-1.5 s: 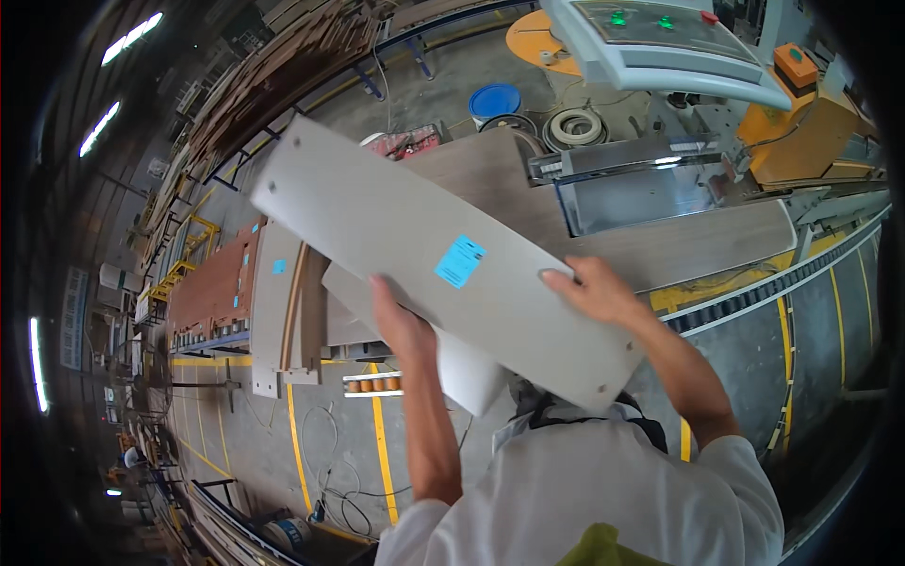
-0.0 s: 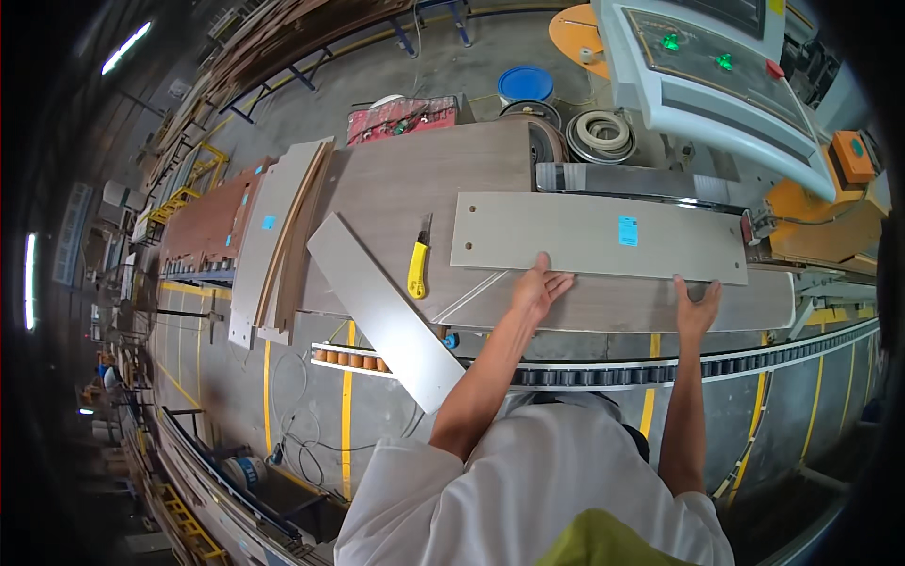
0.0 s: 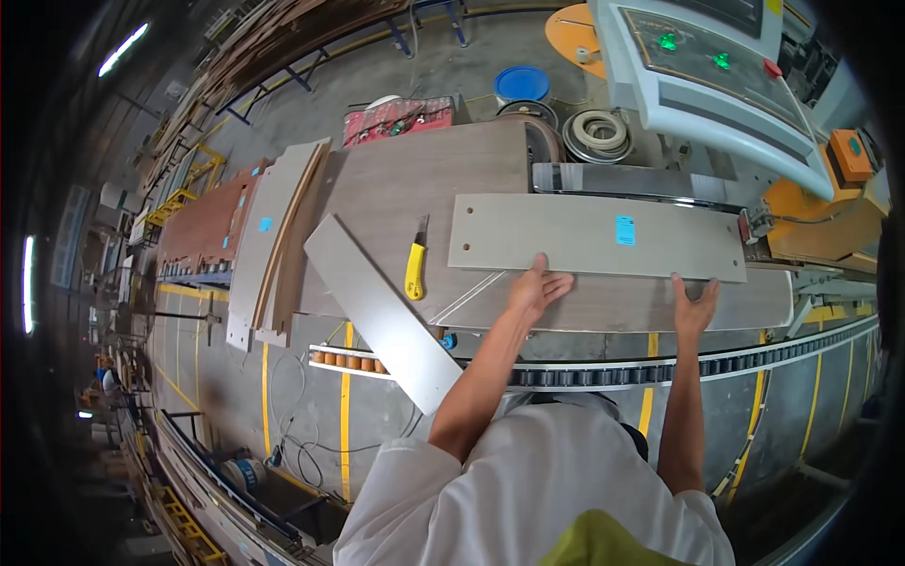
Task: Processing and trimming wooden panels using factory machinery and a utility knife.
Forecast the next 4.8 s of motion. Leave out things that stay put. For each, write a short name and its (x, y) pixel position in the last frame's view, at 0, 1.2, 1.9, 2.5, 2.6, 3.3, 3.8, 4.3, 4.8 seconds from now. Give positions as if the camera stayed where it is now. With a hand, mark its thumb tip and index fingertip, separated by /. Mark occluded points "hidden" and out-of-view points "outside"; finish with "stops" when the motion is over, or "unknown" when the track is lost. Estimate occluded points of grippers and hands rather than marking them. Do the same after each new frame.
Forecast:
wide gray panel with drilled holes and blue label: (597, 236) (674, 243) (721, 242) (736, 255) (752, 243) hidden hidden hidden hidden
narrow gray wooden panel: (376, 311) (376, 311) (376, 311) (376, 311) (376, 311) (384, 315) (395, 314) (427, 274) (507, 244)
left hand: (542, 255)/(556, 267) (570, 276)/(552, 245) (647, 266)/(617, 244) (615, 292)/(605, 268) (578, 300)/(563, 284) (420, 399)/(434, 400) (459, 393)/(472, 394) (526, 388)/(530, 379) (485, 342)/(489, 341)
right hand: (676, 278)/(713, 280) (728, 280)/(762, 281) (715, 274)/(732, 273) (700, 276)/(742, 275) (718, 275)/(746, 266) (550, 338)/(551, 319) (482, 343)/(481, 344) (477, 305)/(473, 330) (545, 289)/(529, 321)

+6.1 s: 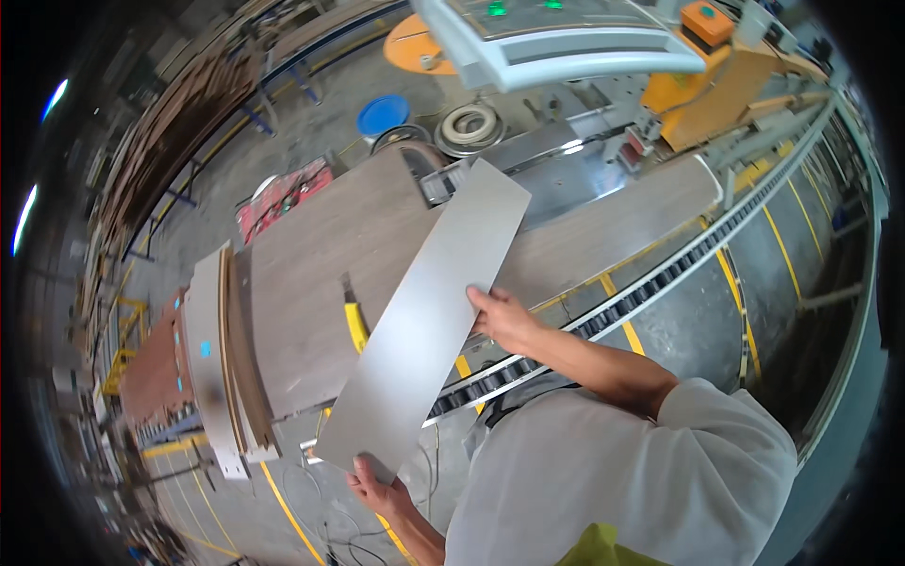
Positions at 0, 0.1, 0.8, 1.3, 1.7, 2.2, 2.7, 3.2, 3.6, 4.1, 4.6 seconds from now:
narrow gray wooden panel: (424, 311) (447, 303) (511, 214) (549, 179) (570, 173) (608, 157) (633, 150) (660, 151) (651, 147) hidden hidden
left hand: (355, 459)/(356, 450) (349, 438)/(355, 431) (404, 313)/(379, 313) (427, 277)/(414, 272) (438, 272)/(429, 261) (495, 245)/(486, 228) (542, 224)/(533, 210) (584, 200)/(573, 185) (618, 211)/(610, 193) (484, 451)/(469, 453) outside
right hand: (470, 284)/(458, 292) (483, 288)/(473, 296) (533, 243)/(576, 213) (541, 224)/(594, 197) (556, 216)/(607, 191) (604, 195)/(647, 174) (639, 179)/(675, 163) (616, 187)/(634, 178) (636, 189)/(652, 177) (640, 153)/(647, 150) (402, 488)/(380, 478)

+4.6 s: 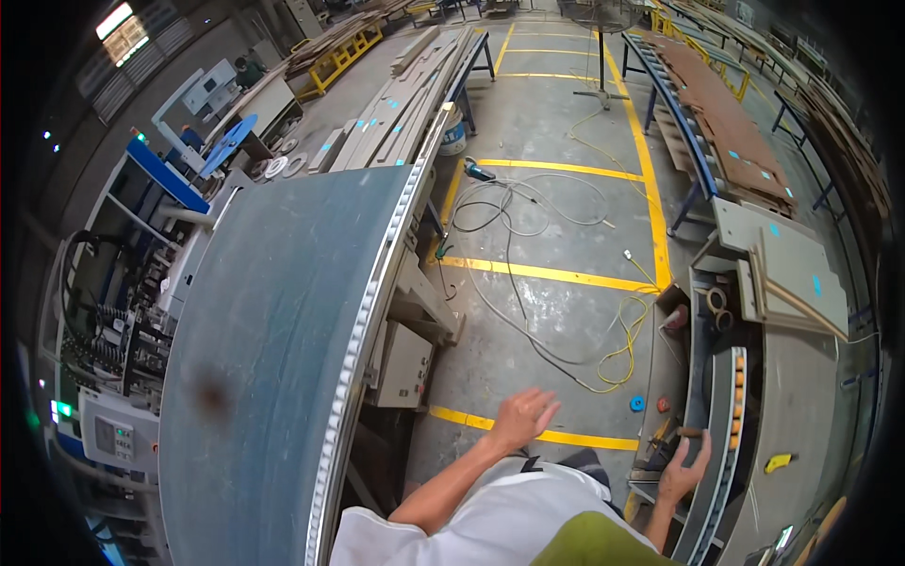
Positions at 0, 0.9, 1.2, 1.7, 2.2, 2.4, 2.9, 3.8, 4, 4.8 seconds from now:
left hand: (554, 406)/(553, 396) (528, 152)/(523, 153) (528, 121)/(525, 123) (496, 77)/(491, 80) (498, 51)/(493, 55) (491, 55)/(485, 60) (452, 50)/(447, 55) (399, 52)/(401, 62) (401, 60)/(401, 72) (407, 64)/(407, 76)
right hand: (688, 446)/(708, 432) (607, 159)/(613, 153) (587, 116)/(591, 111) (606, 134)/(609, 139) (560, 70)/(566, 73) (533, 59)/(537, 61) (496, 49)/(502, 53) (418, 39)/(418, 41) (412, 51)/(414, 54) (417, 54)/(422, 56)

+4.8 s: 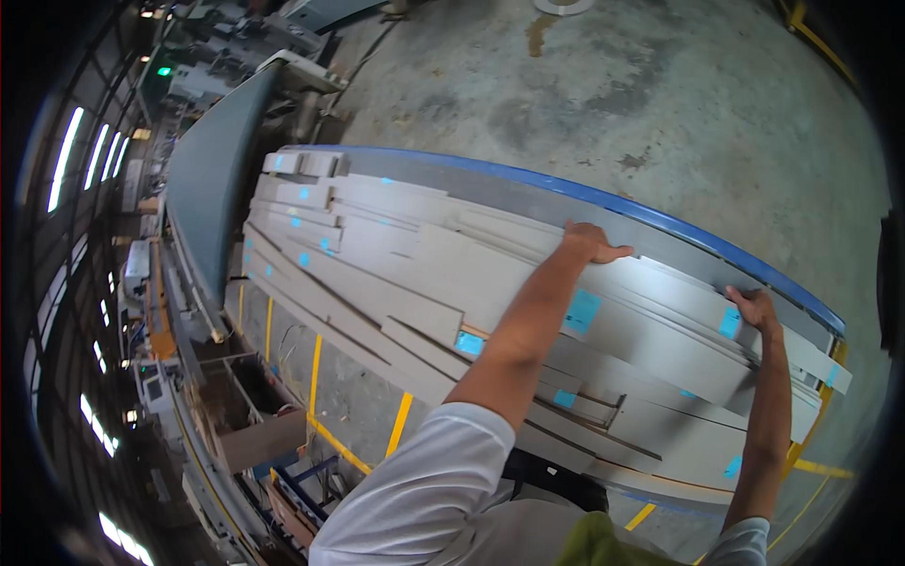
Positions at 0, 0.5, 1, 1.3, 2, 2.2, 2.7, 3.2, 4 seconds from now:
stack of long gray boards with blue labels: (643, 314) (642, 330) (637, 327) (644, 324) (664, 323) stops
short gray panel with blue label: (679, 441) (679, 441) (679, 441) (679, 441) (679, 441) (679, 441) (681, 438) (718, 465) (700, 549)
left hand: (633, 252)/(598, 244) (626, 258)/(588, 254) (617, 261)/(581, 250) (613, 260)/(581, 251) (454, 362)/(441, 343) (473, 417)/(469, 408) (576, 446)/(587, 416) (589, 451)/(587, 430) (588, 565)/(644, 526)
right hand: (729, 289)/(737, 300) (718, 301)/(730, 313) (711, 303)/(724, 320) (708, 302)/(720, 321) (743, 508)/(738, 510) (698, 502)/(698, 508) (746, 453)/(751, 466) (784, 480)/(776, 483) (731, 559)/(726, 549)

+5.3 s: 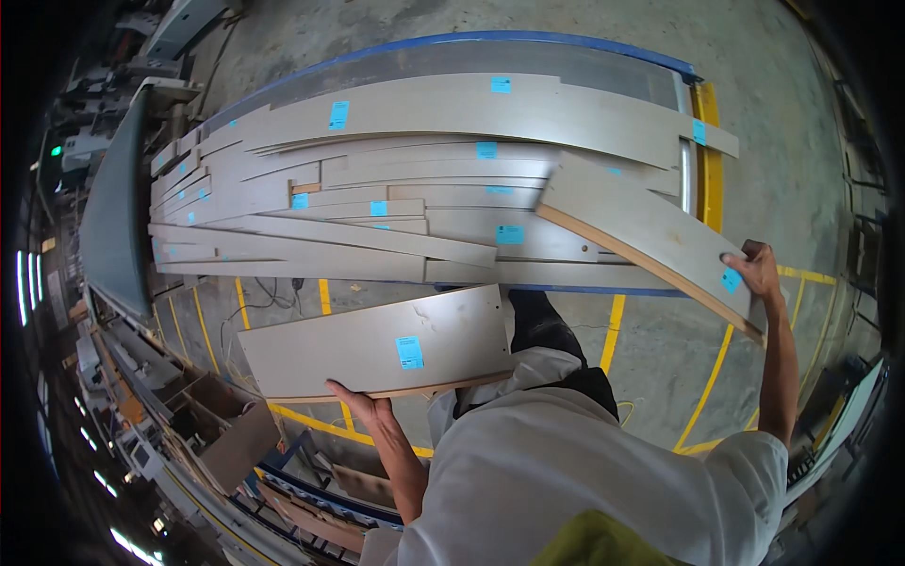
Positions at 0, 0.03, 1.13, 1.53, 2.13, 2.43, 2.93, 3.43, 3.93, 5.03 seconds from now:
short gray panel with blue label: (379, 344) (379, 342) (393, 350) (389, 355) (364, 372) (334, 408) (303, 433) (260, 447) (234, 453) (166, 402)
short gray panel with brown edges: (651, 241) (649, 241) (389, 313) (380, 320) (288, 396) (266, 448) (251, 472) (212, 465) (197, 458) (141, 417)
left hand: (324, 384)/(336, 361) (324, 380)/(337, 357) (325, 375)/(337, 342) (326, 391)/(335, 360) (326, 406)/(329, 373) (324, 446)/(319, 420) (290, 471)/(293, 452) (255, 476)/(259, 462) (238, 479)/(240, 468) (161, 430)/(161, 421)
right hand: (715, 252)/(734, 258) (716, 261)/(734, 265) (571, 252)/(586, 217) (603, 240)/(616, 220) (465, 320)/(456, 284) (373, 386)/(358, 343) (287, 400)/(265, 378) (234, 392)/(232, 379) (214, 413)/(220, 406) (148, 379)/(153, 372)

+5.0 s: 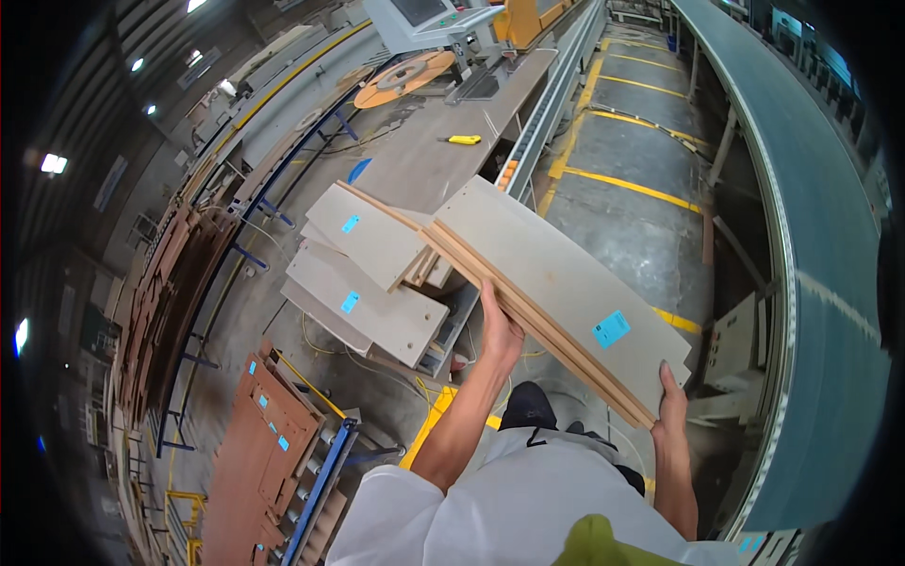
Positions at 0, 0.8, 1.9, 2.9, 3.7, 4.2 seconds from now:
short gray panel with blue label: (559, 290) (443, 185) hidden hidden hidden hidden
short gray panel with brown edges: (580, 260) (457, 167) hidden hidden hidden hidden
green air blow gun with hose: hidden hidden (683, 487) (683, 487) (677, 478) (647, 482)
left hand: (486, 279)/(514, 272) (389, 175)/(390, 186) (517, 395)/(515, 384) (531, 408)/(522, 399) (546, 446)/(539, 427) (518, 465)/(513, 447)
right hand: (664, 366)/(659, 361) (491, 199)/(500, 214) (557, 559)/(543, 564) (524, 563)/outside (654, 507)/(665, 516) (610, 525)/(606, 532)

